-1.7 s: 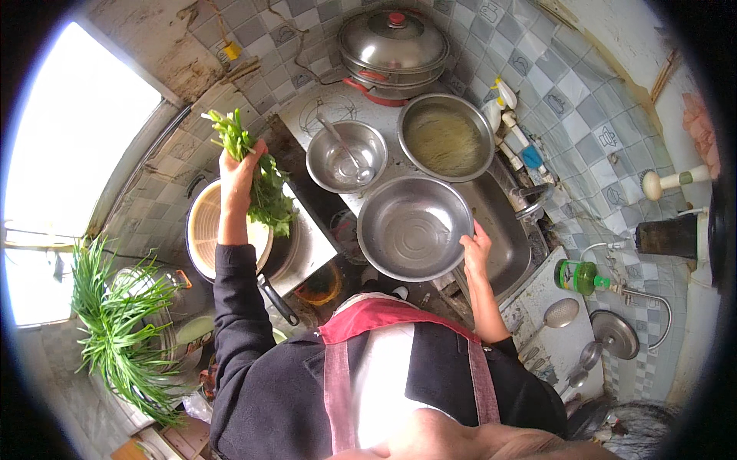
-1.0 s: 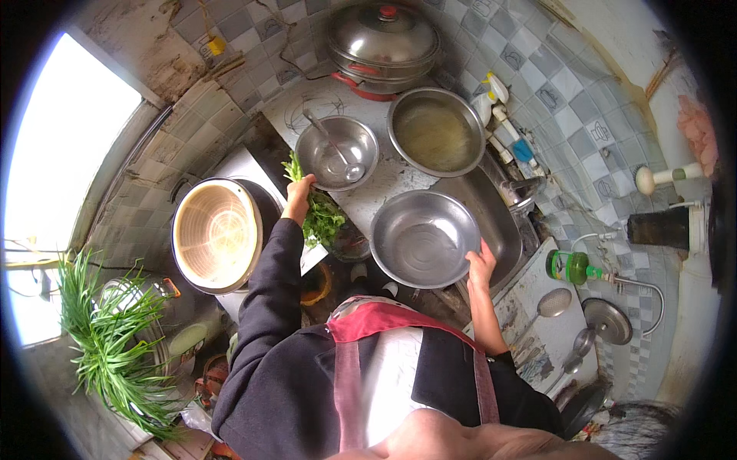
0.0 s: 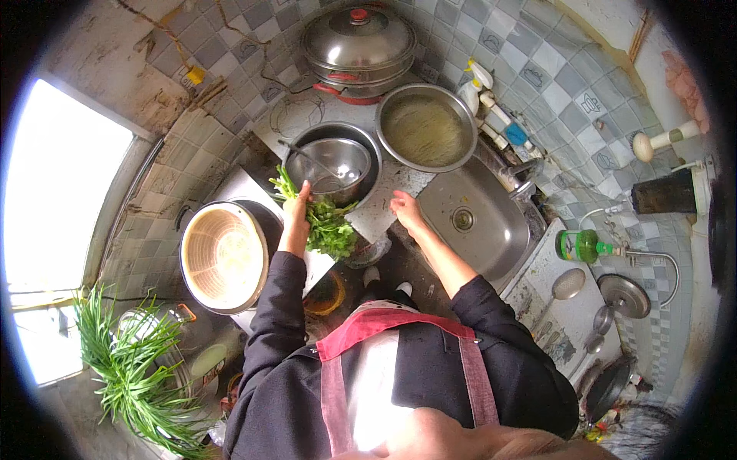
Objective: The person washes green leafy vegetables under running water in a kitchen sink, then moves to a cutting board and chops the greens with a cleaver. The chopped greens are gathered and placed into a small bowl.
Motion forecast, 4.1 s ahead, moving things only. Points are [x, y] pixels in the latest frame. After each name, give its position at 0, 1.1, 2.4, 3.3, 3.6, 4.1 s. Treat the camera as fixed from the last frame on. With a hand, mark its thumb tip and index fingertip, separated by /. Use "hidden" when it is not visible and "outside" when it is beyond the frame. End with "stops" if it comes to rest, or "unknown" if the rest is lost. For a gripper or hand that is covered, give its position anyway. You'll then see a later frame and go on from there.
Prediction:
bunch of cilantro and greens: [319, 219] [263, 408] [395, 451] outside outside outside
small cilantro sprig: hidden hidden [355, 336] [406, 309] [356, 362] [330, 352]
left hand: [306, 183]/[305, 193] [243, 428]/[238, 426] outside outside outside outside
right hand: [388, 200]/[392, 191] [407, 262]/[402, 263] [362, 340]/[363, 336] [401, 315]/[401, 311] [359, 363]/[359, 358] [332, 355]/[329, 350]

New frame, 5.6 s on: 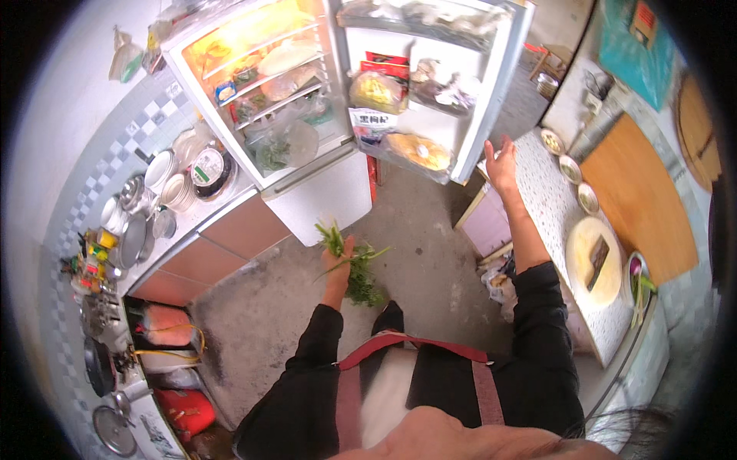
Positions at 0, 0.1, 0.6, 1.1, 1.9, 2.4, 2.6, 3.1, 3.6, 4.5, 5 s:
bunch of cilantro and greens: [355, 267] [330, 264] [270, 256] [259, 252] [246, 240] [248, 248] [249, 234] [251, 239] [257, 205] [397, 221] [484, 220]
upper refrigerator door: [432, 86] [421, 88] [417, 71] [417, 71] [417, 71] [417, 71] [417, 71] [417, 71] [417, 71] [412, 70] [334, 75]
clear plastic bag of greens: [286, 149] [286, 149] [286, 149] [273, 147] [301, 120] hidden hidden hidden hidden hidden hidden
left hand: [350, 236]/[350, 247] [322, 238]/[324, 248] [253, 240]/[256, 248] [243, 248]/[248, 254] [232, 236]/[236, 241] [234, 246]/[239, 252] [235, 231]/[238, 237] [237, 236]/[241, 241] [248, 195]/[250, 201] [412, 228]/[408, 223] [496, 219]/[489, 217]
right hand: [488, 142]/[503, 135] [449, 141]/[459, 124] [325, 156]/[326, 124] [276, 176]/[264, 175] [288, 114]/[292, 112] [292, 107]/[295, 107] [299, 106]/[302, 105] [273, 125]/[270, 121] [387, 229]/[387, 235] [460, 150]/[476, 148] [553, 246]/[554, 242]

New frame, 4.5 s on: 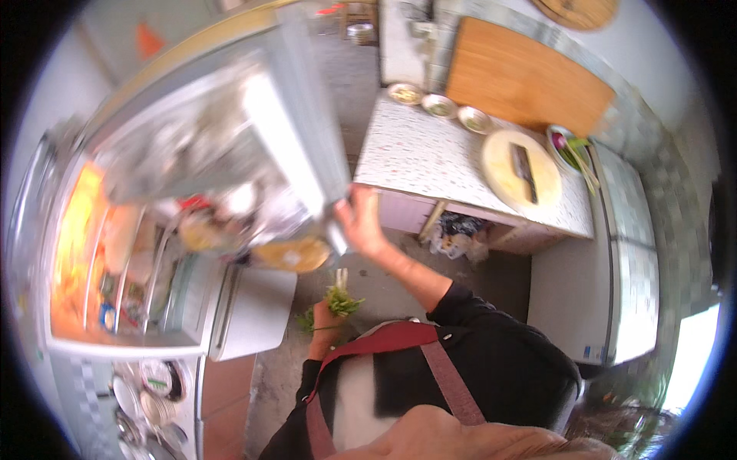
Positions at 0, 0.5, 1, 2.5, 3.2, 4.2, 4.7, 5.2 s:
bunch of cilantro and greens: [334, 306] [408, 236] [467, 153] [511, 148] [503, 166] [512, 174] stops
upper refrigerator door: [230, 155] [177, 234] stops
black-handled cleaver: [522, 167] [522, 167] [520, 166] [561, 169] [560, 171] [571, 178] [568, 173] [571, 179]
left hand: [350, 300]/[344, 296] [416, 225]/[408, 226] [475, 149]/[470, 146] [519, 158]/[512, 149] [513, 185]/[517, 171] [514, 157]/[512, 155] [515, 158]/[515, 155] [512, 150]/[512, 149]
right hand: [337, 205]/[350, 188] [487, 207]/[485, 200] [525, 198]/[536, 193] [564, 204]/[563, 199] [561, 208]/[562, 204] [568, 213]/[569, 210] [567, 209]/[568, 207] [570, 215]/[571, 213]

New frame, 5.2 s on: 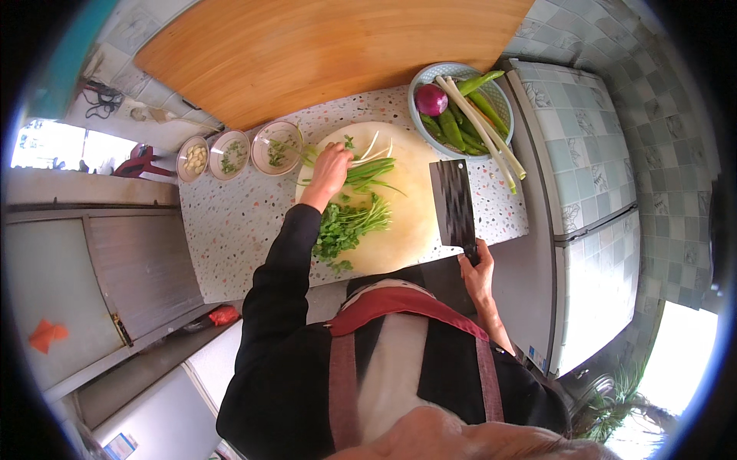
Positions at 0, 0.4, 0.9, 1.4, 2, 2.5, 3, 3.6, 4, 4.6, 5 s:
bunch of cilantro and greens: [346, 225] [346, 225] [346, 225] [346, 225] [346, 225] [346, 225] [346, 225] [346, 225] [346, 225] [354, 210] [348, 213]
thin green onions: [359, 168] [350, 168] [355, 168] [360, 165] [347, 143] [344, 146] [354, 143] stops
black-handled cleaver: [454, 206] [452, 207] [452, 204] [458, 211] [456, 208] [457, 209] [449, 207] [436, 205] [439, 211] [426, 203] [432, 200]
left hand: [349, 163]/[349, 160] [345, 149]/[339, 148] [358, 177]/[355, 171] [376, 178]/[369, 155] [370, 150]/[361, 136] [366, 151]/[365, 135] [374, 201]/[367, 177] [363, 154]/[360, 152] [366, 199]/[363, 181] [388, 212]/[387, 185] [294, 183]/[293, 175]
right hand: [462, 253]/[467, 246] [461, 258]/[464, 244] [462, 254]/[465, 244] [464, 258]/[469, 254] [463, 256]/[467, 249] [465, 256]/[469, 246] [459, 253]/[465, 242] [451, 246]/[458, 235] [453, 251]/[460, 240] [443, 241]/[449, 228] [443, 242]/[450, 227]

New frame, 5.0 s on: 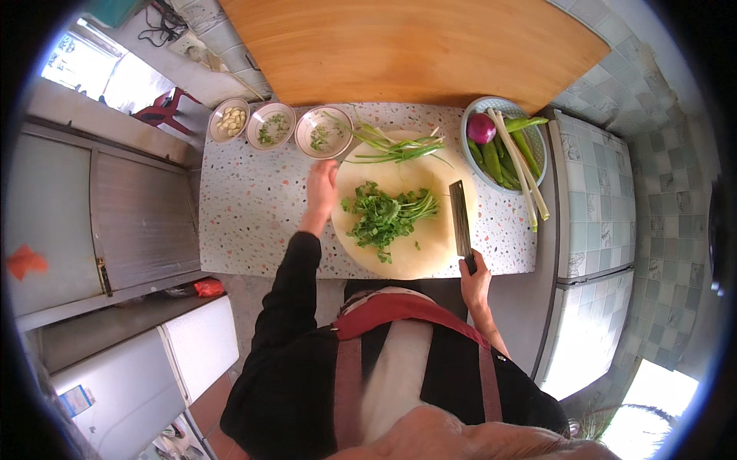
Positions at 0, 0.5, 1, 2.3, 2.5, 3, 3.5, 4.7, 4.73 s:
bunch of cilantro and greens: [386, 214] [386, 214] [386, 214] [386, 214] [386, 214] [386, 214] [386, 214] [404, 190] [404, 188]
left hand: [334, 171]/[335, 163] [342, 162]/[338, 158] [319, 151]/[323, 148] [320, 138]/[327, 133] [322, 141]/[325, 136] [342, 147]/[345, 145] [317, 143]/[322, 135] [405, 213]/[409, 174] [403, 212]/[408, 174]
right hand: [462, 262]/[471, 250] [453, 265]/[465, 250] [446, 261]/[456, 243] [446, 264]/[457, 242] [444, 263]/[455, 241] [449, 266]/[460, 243] [453, 261]/[468, 240] [469, 262]/[473, 257] [468, 261]/[472, 256]

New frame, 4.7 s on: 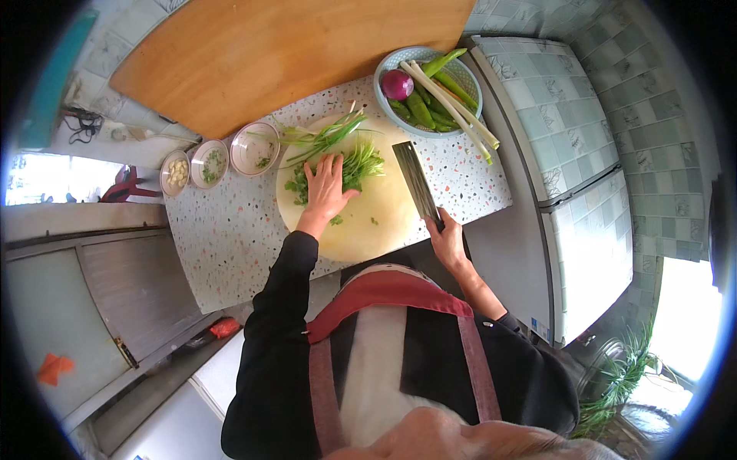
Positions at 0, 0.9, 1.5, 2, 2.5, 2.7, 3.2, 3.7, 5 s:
bunch of cilantro and greens: [336, 174] [329, 188] [318, 186] [328, 199] [345, 202] [342, 199] [349, 183] [363, 199] [360, 188]
black-handled cleaver: [416, 183] [421, 186] [413, 192] [374, 186] [339, 189] [332, 184] [401, 157] [424, 185] [423, 185]
left hand: [350, 195]/[338, 159] [353, 193]/[346, 179] [336, 183]/[336, 174] [345, 221]/[321, 183] [338, 210]/[336, 206] [335, 215]/[330, 208] [369, 194]/[347, 165] [373, 210]/[373, 181] [371, 192]/[359, 179]
right hand: [427, 219]/[431, 213] [431, 223]/[434, 216] [428, 228]/[432, 220] [398, 222]/[398, 211] [365, 216]/[371, 212] [358, 211]/[365, 208] [415, 195]/[420, 190] [436, 219]/[440, 217] [437, 218]/[439, 216]

